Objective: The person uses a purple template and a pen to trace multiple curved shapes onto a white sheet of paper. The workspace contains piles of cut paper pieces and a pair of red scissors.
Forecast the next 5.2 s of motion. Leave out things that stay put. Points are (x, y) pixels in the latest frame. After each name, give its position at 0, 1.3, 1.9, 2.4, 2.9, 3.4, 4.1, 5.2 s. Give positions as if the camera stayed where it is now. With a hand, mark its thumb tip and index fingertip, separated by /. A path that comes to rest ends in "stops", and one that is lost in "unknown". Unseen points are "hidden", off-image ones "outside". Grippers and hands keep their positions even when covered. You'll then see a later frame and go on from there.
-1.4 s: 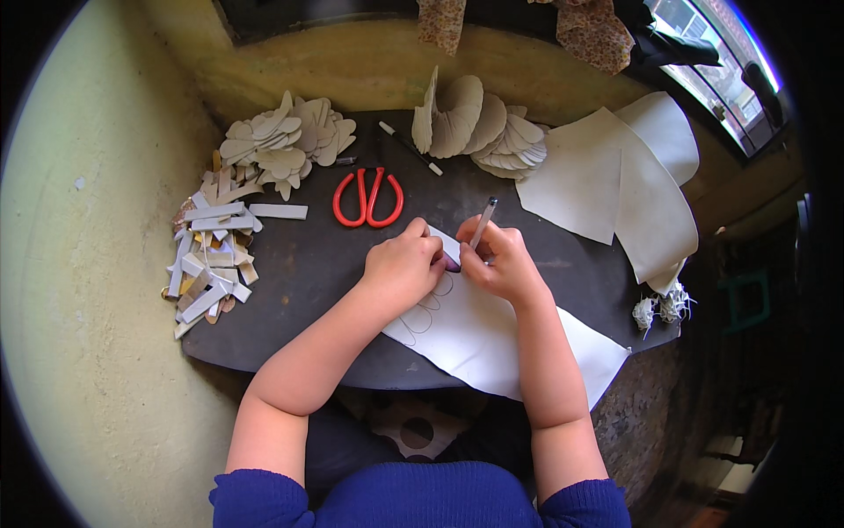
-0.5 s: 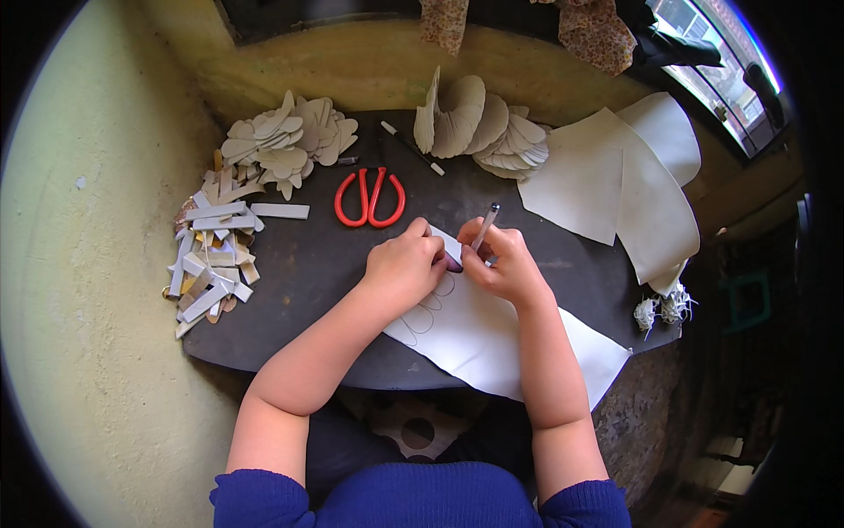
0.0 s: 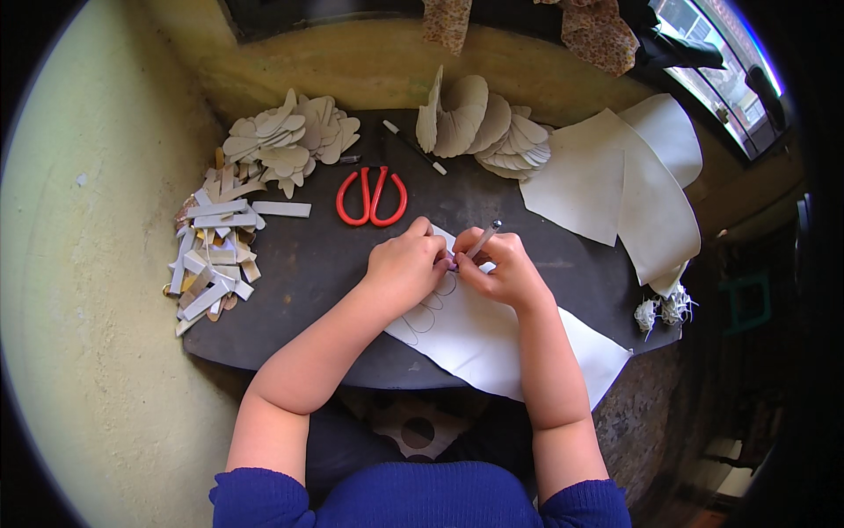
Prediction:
clear ballpoint pen: (480, 243) (511, 269) (502, 273) (507, 273) (496, 275) (512, 264) (489, 278) (488, 276)
left hand: (445, 267)/(438, 260) (445, 260)/(442, 257) (441, 261)/(440, 258) (440, 262)/(439, 258) (440, 263)/(438, 258) (440, 263)/(438, 256) (435, 259)/(439, 256) (430, 257)/(439, 257)
right hand: (463, 259)/(461, 253) (475, 269)/(479, 266) (470, 272)/(475, 270) (476, 271)/(479, 269) (467, 276)/(471, 270) (483, 265)/(487, 263) (458, 277)/(462, 268) (460, 277)/(464, 269)

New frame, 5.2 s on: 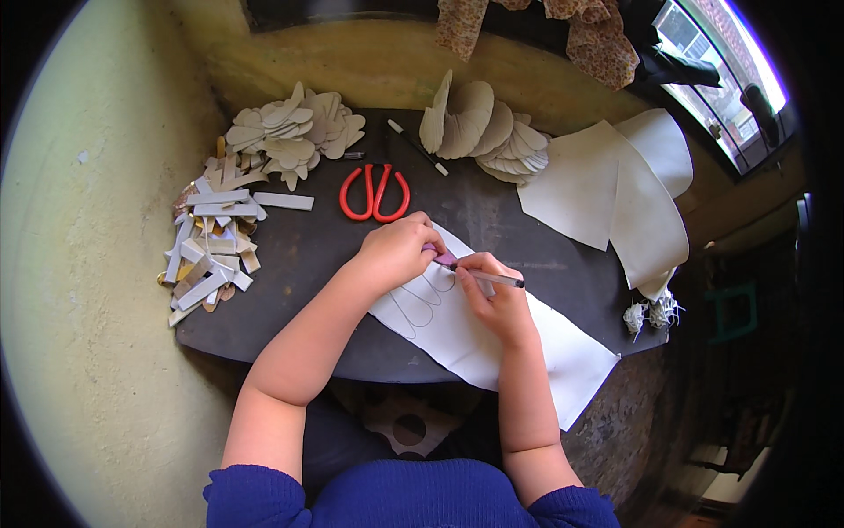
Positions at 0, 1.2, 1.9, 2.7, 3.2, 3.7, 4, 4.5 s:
clear ballpoint pen: (487, 275) (470, 282) (486, 273) (467, 283) (468, 282) (461, 285) (466, 281) (531, 257)
left hand: (430, 255)/(438, 255) (418, 248)/(433, 251) (416, 247)/(429, 250) (413, 246)/(428, 246) (412, 246)/(427, 245) (413, 244)/(427, 245) (411, 246)/(426, 245) (428, 263)/(431, 259)
right hand: (460, 274)/(464, 267) (444, 278)/(445, 269) (460, 270)/(465, 262) (441, 276)/(440, 266) (444, 274)/(444, 268) (439, 275)/(436, 268) (445, 275)/(445, 267) (506, 244)/(503, 237)

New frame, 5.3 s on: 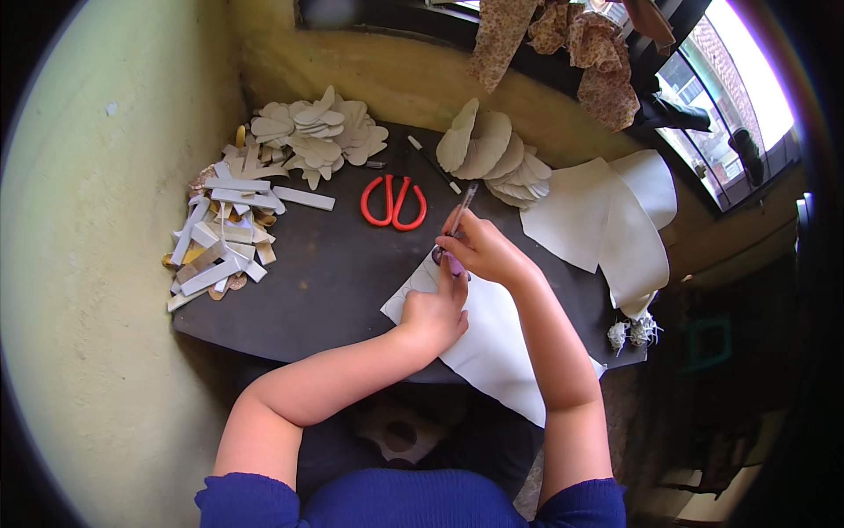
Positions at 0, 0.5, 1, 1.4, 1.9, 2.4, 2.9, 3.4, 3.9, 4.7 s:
clear ballpoint pen: (458, 218) (435, 223) (436, 223) (441, 227) (443, 230) (457, 224) (459, 223) (460, 219) (469, 219) (539, 264)
right hand: (441, 241)/(450, 234) (430, 251)/(439, 242) (427, 251)/(434, 239) (431, 251)/(438, 241) (433, 253)/(439, 244) (439, 243)/(444, 240) (439, 242)/(445, 239) (441, 239)/(445, 235) (449, 235)/(455, 230) (511, 270)/(518, 266)

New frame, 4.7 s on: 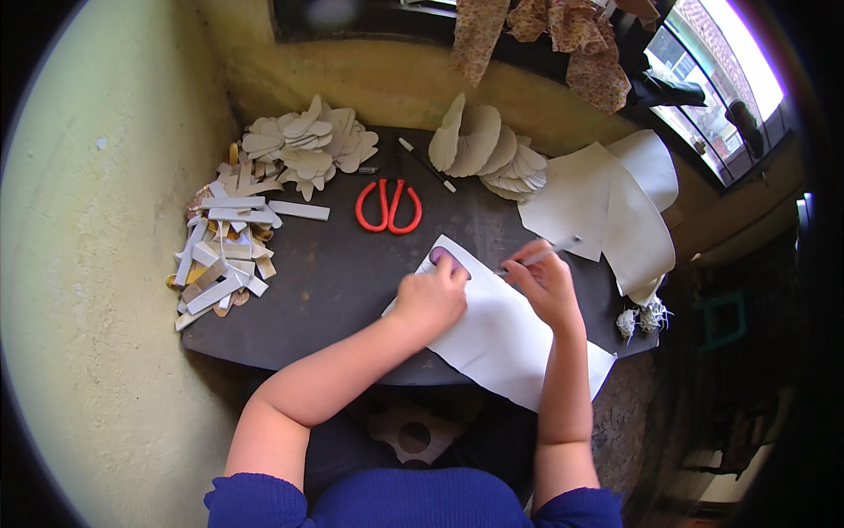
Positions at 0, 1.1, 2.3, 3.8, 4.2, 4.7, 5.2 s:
clear ballpoint pen: (538, 256) (518, 289) (499, 249) (463, 314) (463, 319) stops
purple template: (444, 259) (401, 218) (391, 270) (443, 309) stops
white sheet with traced outlines: (497, 331) (497, 331) (503, 289) (497, 297) stops
left hand: (458, 299)/(454, 275) (404, 228)/(402, 216) (394, 272)/(392, 263) (417, 314)/(423, 299) stops
right hand: (510, 264)/(517, 260) (500, 275)/(502, 262) (490, 243)/(492, 229) (454, 309)/(451, 291) (453, 325)/(452, 300) stops

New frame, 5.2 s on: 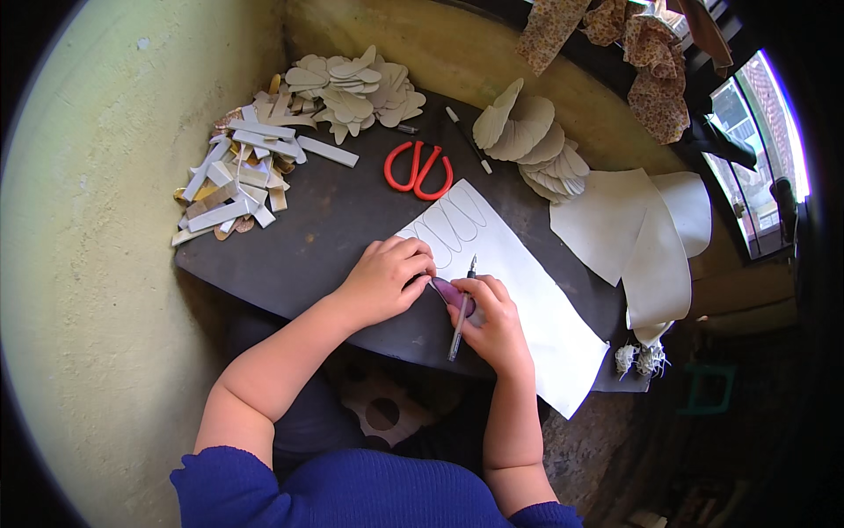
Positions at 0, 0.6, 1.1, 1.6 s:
left hand: (424, 282)/(428, 274) (424, 282)/(428, 275) (422, 285)/(431, 276) (423, 318)/(436, 303)

